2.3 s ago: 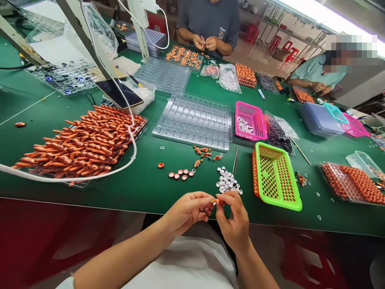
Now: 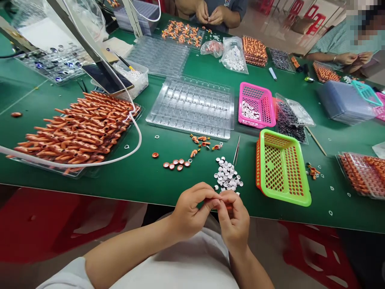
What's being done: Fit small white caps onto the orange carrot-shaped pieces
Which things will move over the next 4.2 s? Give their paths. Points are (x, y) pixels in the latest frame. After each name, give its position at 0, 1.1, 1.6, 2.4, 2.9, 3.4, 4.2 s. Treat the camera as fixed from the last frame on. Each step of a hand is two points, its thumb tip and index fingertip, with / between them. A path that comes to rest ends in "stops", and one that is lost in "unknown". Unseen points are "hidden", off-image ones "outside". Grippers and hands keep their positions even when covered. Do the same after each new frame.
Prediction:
orange carrot-shaped piece with yellow tip: (219, 201) (220, 206) (220, 203) (219, 205) (218, 206) (217, 209) (223, 220)
small white ring: hidden (222, 197) (221, 197) (219, 200) (218, 200) (215, 204) (196, 182)
left hand: (217, 199)/(224, 201) (218, 199)/(220, 203) (215, 199)/(218, 202) (212, 201)/(216, 205) (211, 202)/(214, 206) (210, 203)/(213, 208) (189, 184)/(191, 187)
right hand: (220, 202)/(218, 204) (225, 198)/(223, 204) (223, 197)/(222, 204) (222, 199)/(221, 205) (220, 199)/(220, 205) (217, 203)/(217, 208) (226, 211)/(226, 219)

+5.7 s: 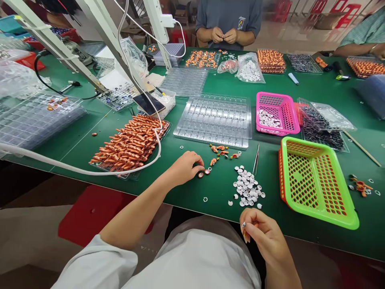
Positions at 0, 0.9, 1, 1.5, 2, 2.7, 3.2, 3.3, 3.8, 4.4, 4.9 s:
orange carrot-shaped piece with yellow tip: (245, 231) (236, 217) (236, 220) (240, 211) (237, 206) (239, 207) (238, 212) (237, 211) (238, 213) (236, 212) (239, 209)
round orange cap with white inside: hidden hidden (231, 202) (234, 205) (236, 205) hidden hidden hidden (234, 214) hidden hidden
left hand: (203, 167)/(202, 169) (237, 203)/(238, 196) (236, 210)/(239, 202) (235, 208)/(238, 205) (236, 208)/(240, 205) (237, 209)/(241, 207) (239, 214)/(240, 208) (239, 210)/(239, 207) (237, 211)/(234, 208) (234, 209)/(233, 208) (235, 207)/(234, 206)
right hand: (247, 223)/(247, 231) (241, 220)/(239, 221) (239, 223)/(238, 226) (246, 210)/(244, 214) (242, 207)/(241, 212) (241, 207)/(243, 209) (238, 207)/(238, 208) (239, 206)/(237, 205) (242, 206)/(240, 201) (240, 207)/(237, 205) (245, 212)/(240, 204)

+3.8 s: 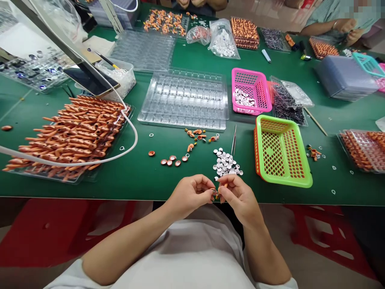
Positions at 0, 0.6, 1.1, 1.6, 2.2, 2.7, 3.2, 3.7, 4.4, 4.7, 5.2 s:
orange carrot-shaped piece with yellow tip: (218, 195) (216, 195) (218, 191) (221, 191) (214, 195) (211, 196) (214, 183) stops
left hand: (216, 193)/(214, 191) (214, 192)/(213, 190) (214, 189)/(213, 189) (215, 189)/(217, 190) (217, 193)/(220, 189) (212, 201)/(216, 203) (216, 187)/(215, 178) (216, 186)/(217, 179) stops
right hand: (221, 187)/(219, 183) (219, 189)/(217, 187) (224, 192)/(219, 186) (226, 186)/(224, 185) (219, 191)/(221, 192) (216, 198)/(207, 193) (220, 190)/(217, 186) (222, 189)/(219, 187) (222, 191)/(219, 190) stops

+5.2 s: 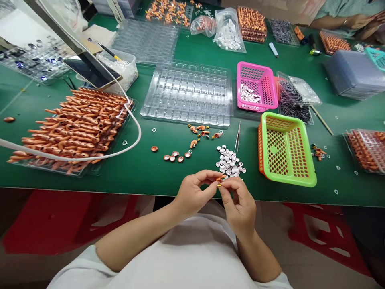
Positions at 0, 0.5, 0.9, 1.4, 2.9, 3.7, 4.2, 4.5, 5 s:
orange carrot-shaped piece with yellow tip: (220, 181) (220, 181) (220, 186) (216, 186) (215, 188) (218, 178) (219, 176) (215, 173) (218, 177)
left hand: (219, 182)/(223, 177) (218, 183)/(223, 175) (219, 187)/(226, 181) (217, 185)/(221, 181) (213, 186)/(220, 183) (214, 181)/(223, 175) (214, 179)/(220, 172) (214, 172)/(215, 166) (214, 182)/(219, 174)
right hand: (224, 189)/(222, 188) (224, 186)/(221, 186) (223, 186)/(222, 186) (221, 185)/(218, 186) (218, 186)/(218, 189) (216, 188)/(216, 182) (217, 188)/(217, 184) (221, 191)/(222, 184) (216, 189)/(216, 186)

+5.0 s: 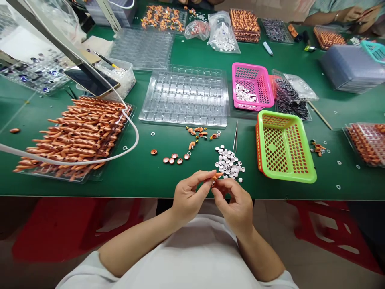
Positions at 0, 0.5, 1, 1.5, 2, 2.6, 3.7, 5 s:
orange carrot-shaped piece with yellow tip: (217, 177) (218, 176) (217, 176) (215, 177) (216, 185) (218, 188) (216, 187) (214, 187)
round orange cap with white inside: (213, 180) (215, 180) (216, 181) (216, 183) (216, 185) (218, 188) (216, 187) (214, 187)
left hand: (212, 182)/(217, 174) (213, 182)/(218, 174) (213, 180)/(218, 172) (211, 182)/(220, 173) (215, 188)/(216, 184) (216, 193)/(220, 189) (209, 190)/(217, 188) (209, 191)/(216, 187)
right hand: (215, 189)/(214, 186) (216, 188)/(215, 185) (217, 184)/(218, 178) (220, 184)/(216, 175) (221, 189)/(215, 182) (223, 192)/(219, 185) (220, 192)/(217, 186) (217, 194)/(213, 185)

